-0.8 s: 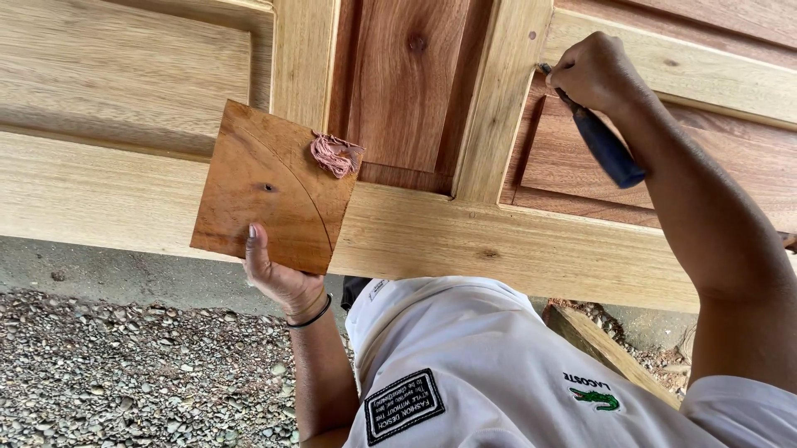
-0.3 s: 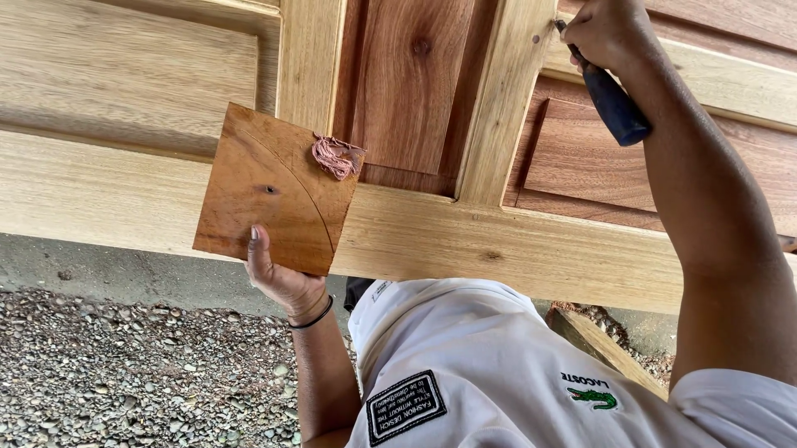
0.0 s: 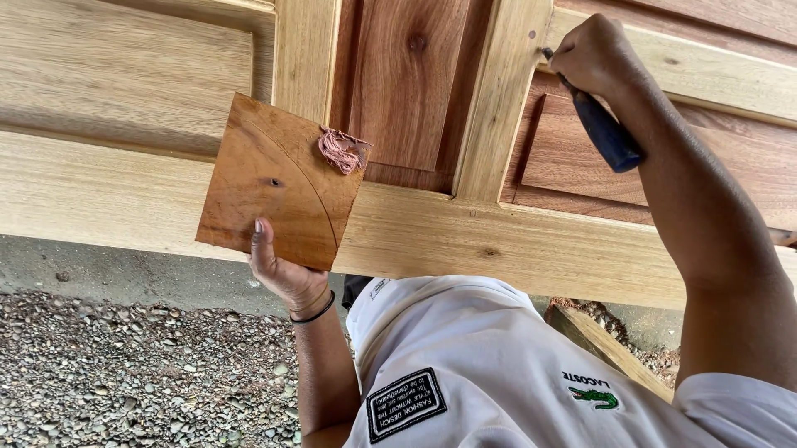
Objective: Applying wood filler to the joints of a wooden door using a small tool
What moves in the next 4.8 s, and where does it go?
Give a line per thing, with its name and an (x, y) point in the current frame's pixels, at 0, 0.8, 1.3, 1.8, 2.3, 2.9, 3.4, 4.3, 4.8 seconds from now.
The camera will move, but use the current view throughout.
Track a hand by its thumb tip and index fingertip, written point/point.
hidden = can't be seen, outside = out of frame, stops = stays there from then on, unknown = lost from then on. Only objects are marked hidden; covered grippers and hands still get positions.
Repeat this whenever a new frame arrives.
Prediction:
square wooden board with pink filler: (283, 182) (338, 156) (359, 161) (317, 158) (319, 164) (320, 162) (310, 171) (304, 171) (301, 172)
chisel with dark blue handle: (593, 115) (532, 235) (534, 242) (583, 151) (618, 102) (625, 90) (586, 119) (602, 117) (598, 91)
left hand: (265, 224)/(264, 204) (317, 206)/(305, 197) (344, 208)/(328, 201) (291, 205)/(275, 188) (300, 209)/(297, 202) (300, 209)/(300, 201) (292, 214)/(273, 204) (285, 214)/(268, 204) (284, 214)/(261, 201)
right hand: (556, 66)/(552, 70) (458, 180)/(449, 181) (453, 189)/(453, 189) (555, 111)/(548, 103) (562, 73)/(557, 61) (563, 69)/(555, 62) (553, 86)/(552, 88) (546, 84)/(548, 87) (567, 35)/(565, 41)

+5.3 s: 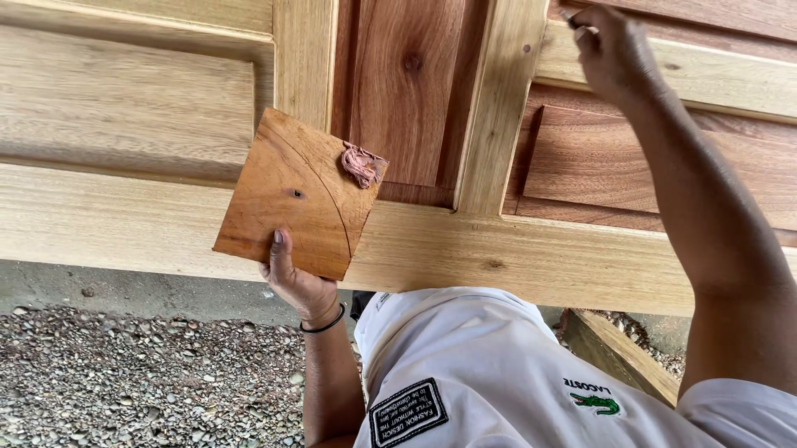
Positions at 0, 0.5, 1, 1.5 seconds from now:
square wooden board with pink filler: (300, 194) (302, 198) (305, 203) (291, 210)
chisel with dark blue handle: (597, 114) (599, 131) (602, 120) (602, 234)
left hand: (282, 236)/(269, 231) (287, 239)/(265, 226) (290, 247)/(279, 240) (274, 256)/(266, 244)
right hand: (575, 32)/(569, 27) (539, 117)/(532, 92) (550, 100)/(536, 66) (560, 206)/(551, 196)

